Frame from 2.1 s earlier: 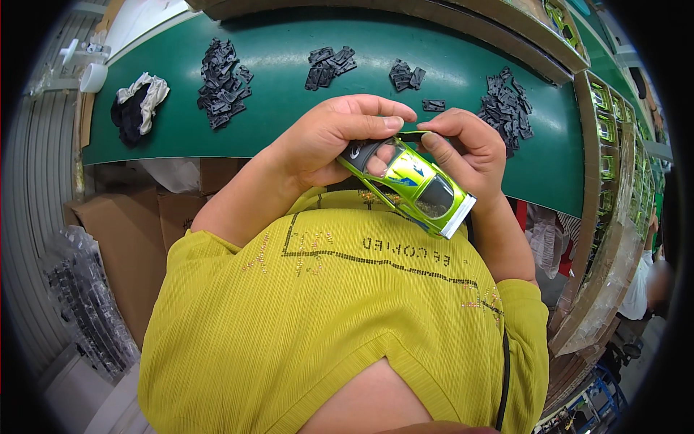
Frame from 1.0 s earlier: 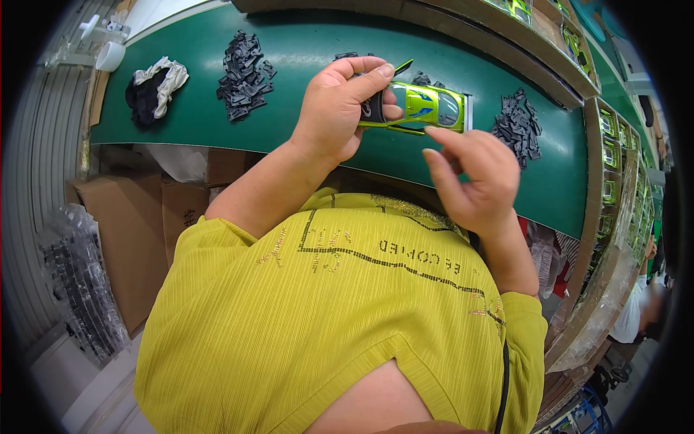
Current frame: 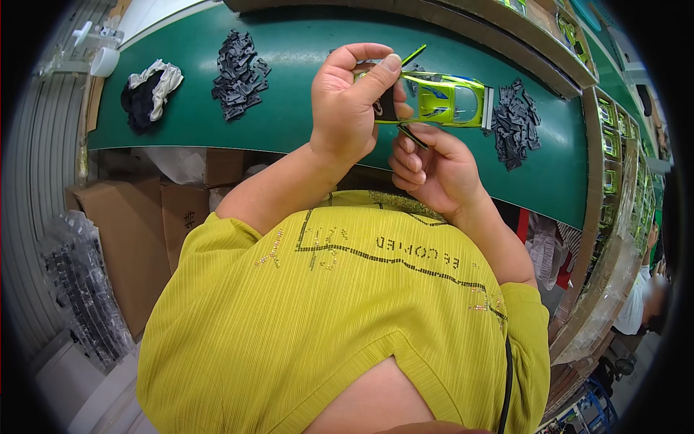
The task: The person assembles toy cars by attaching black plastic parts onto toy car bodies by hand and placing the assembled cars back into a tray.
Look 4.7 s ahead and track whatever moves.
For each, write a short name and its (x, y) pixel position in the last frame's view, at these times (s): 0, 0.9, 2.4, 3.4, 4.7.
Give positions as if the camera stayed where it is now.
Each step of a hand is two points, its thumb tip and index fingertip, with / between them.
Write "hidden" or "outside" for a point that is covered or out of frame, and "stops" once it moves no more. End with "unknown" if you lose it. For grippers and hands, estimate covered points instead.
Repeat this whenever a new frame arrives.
lime green toy car body: (425, 99) (431, 87) (466, 89) (460, 107) (400, 69)
left hand: (393, 61)/(388, 53) (393, 45)/(386, 39) (450, 56)/(438, 67) (449, 76)/(417, 96) (359, 35)/(355, 40)
right hand: (417, 124)/(418, 149) (435, 125)/(436, 151) (458, 126)/(467, 119) (452, 129)/(452, 153) (477, 263)/(482, 261)

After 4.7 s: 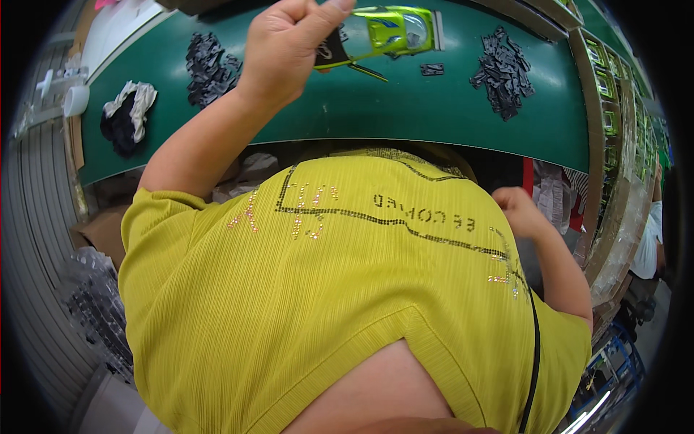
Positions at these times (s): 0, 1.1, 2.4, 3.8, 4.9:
lime green toy car body: (374, 35) (438, 90) (445, 87) (445, 91) (453, 50)
left hand: (325, 9)/(322, 14) (411, 53)/(402, 79) (416, 57)/(399, 85) (418, 54)/(409, 82) (406, 7)/(405, 37)
right hand: (487, 218)/(491, 215) (437, 132)/(441, 124) (457, 118)/(434, 121) (436, 129)/(444, 121) (495, 62)/(480, 54)

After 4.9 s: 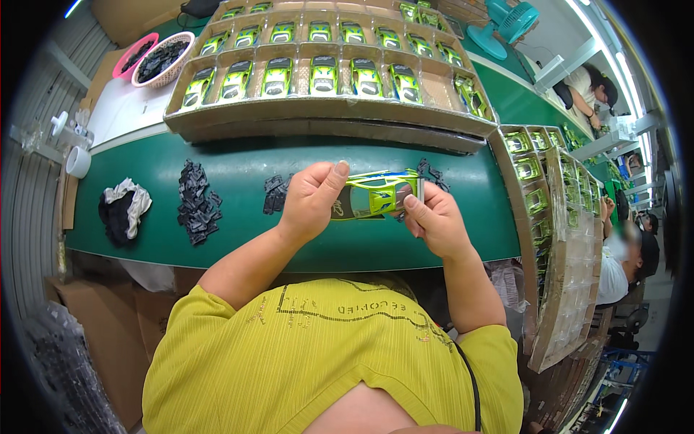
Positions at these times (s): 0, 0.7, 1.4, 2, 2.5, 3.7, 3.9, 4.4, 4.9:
lime green toy car body: (374, 196) (439, 87) hidden hidden (431, 82) hidden hidden hidden hidden
lime green toy car body: (404, 84) (404, 84) (439, 68) (340, 253) (338, 247) (321, 249) (322, 248) (324, 245) (330, 248)
small black plastic part: hidden (364, 211) (364, 211) (367, 209) (374, 198) (328, 230) (327, 230) hidden hidden
left hand: (339, 166)/(340, 190) (363, 192)/(356, 196) (351, 165)/(344, 167) (324, 266)/(332, 234) (326, 241)/(324, 230) (321, 239)/(317, 229) (322, 239)/(317, 230) (319, 233)/(316, 225) (321, 236)/(319, 231)
right hand: (407, 198)/(398, 192) (461, 103)/(449, 85) (441, 60)/(440, 62) (374, 212)/(372, 199) (380, 200)/(377, 196) (338, 233)/(338, 229) (338, 231)/(339, 229) (338, 230)/(343, 225) (339, 233)/(347, 230)

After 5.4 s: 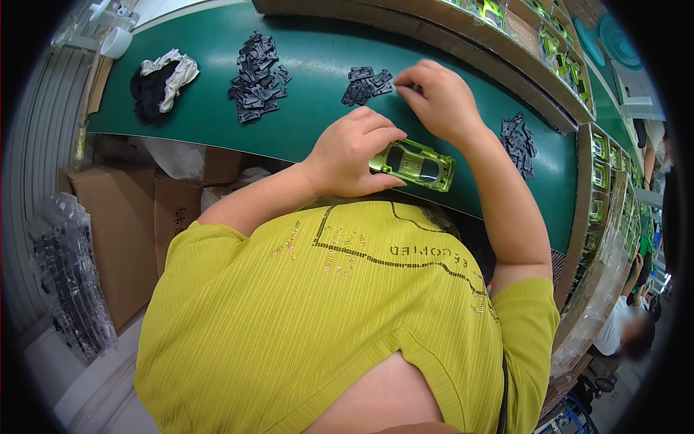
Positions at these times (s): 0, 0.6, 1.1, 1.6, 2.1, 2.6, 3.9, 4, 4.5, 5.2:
lime green toy car body: (408, 164) (408, 161) (404, 153) (401, 151) (400, 150) (405, 150) (408, 156) (409, 150) (415, 155) (424, 185)
small black plastic part: hidden (379, 77) (419, 143) (399, 159) (396, 159) hidden hidden hidden hidden hidden
left hand: (396, 178)/(402, 137) (398, 177)/(400, 134) (395, 165)/(404, 126) (396, 166)/(407, 129) (394, 167)/(406, 127) (394, 169)/(390, 161) (396, 172)/(400, 166) (392, 164)/(398, 159) (404, 166)/(411, 150) (416, 131)/(424, 132)
right hand: (402, 90)/(403, 81) (388, 88)/(383, 75) (427, 149)/(425, 136) (416, 164)/(414, 158) (420, 168)/(411, 161) (415, 173)/(413, 166) (414, 178)/(418, 170) (412, 176)/(414, 168) (430, 170)/(430, 157) (440, 155)/(441, 143)

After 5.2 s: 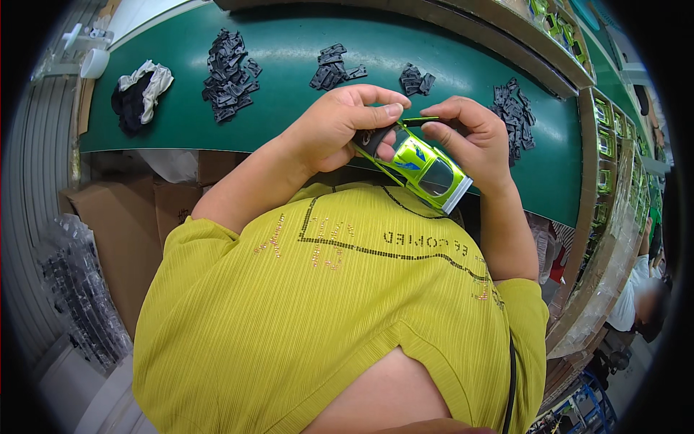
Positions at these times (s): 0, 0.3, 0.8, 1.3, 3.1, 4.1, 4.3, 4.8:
lime green toy car body: (412, 163) (412, 171) (415, 166) (407, 99) (413, 101) (424, 112) (424, 114) (425, 168)
left hand: (396, 106)/(408, 106) (398, 114)/(408, 114) (401, 112)/(408, 117) (376, 73)/(377, 73) (372, 65)/(373, 84) (389, 73)/(387, 95) (390, 72)/(387, 96) (406, 97)/(400, 125)
right hand: (426, 129)/(426, 116) (429, 136)/(428, 124) (419, 131)/(419, 122) (421, 136)/(419, 121) (410, 145)/(418, 139) (412, 134)/(400, 145) (416, 138)/(407, 150) (433, 129)/(432, 114)

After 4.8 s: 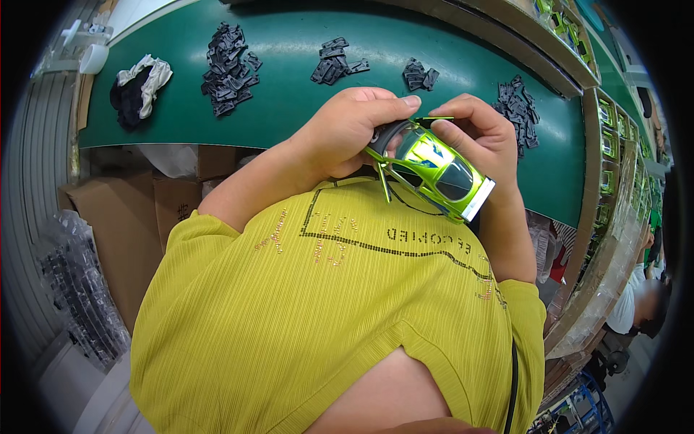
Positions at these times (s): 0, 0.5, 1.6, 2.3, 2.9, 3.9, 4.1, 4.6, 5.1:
lime green toy car body: (428, 166) (423, 126) outside outside outside hidden hidden hidden hidden
lime green toy car body: hidden hidden outside outside (481, 34) (403, 130) (399, 128) (391, 124) (390, 127)
small black plastic part: hidden hidden hidden hidden hidden (445, 84) (410, 115) (394, 113) (392, 110)
left hand: (410, 94)/(403, 122) (414, 82)/(408, 102) (406, 49)/(396, 33) (411, 48)/(399, 37) (412, 53)/(412, 8) (381, 116)/(385, 99) (380, 115)/(384, 102) (381, 118)/(381, 105) (385, 118)/(382, 109)
right hand: (437, 127)/(436, 111) (422, 179)/(435, 88) (535, 14)/(546, 4) outside (522, 47)/(483, 31) (450, 96)/(453, 89) (424, 123)/(424, 112) (411, 117)/(413, 114) (408, 116)/(413, 115)

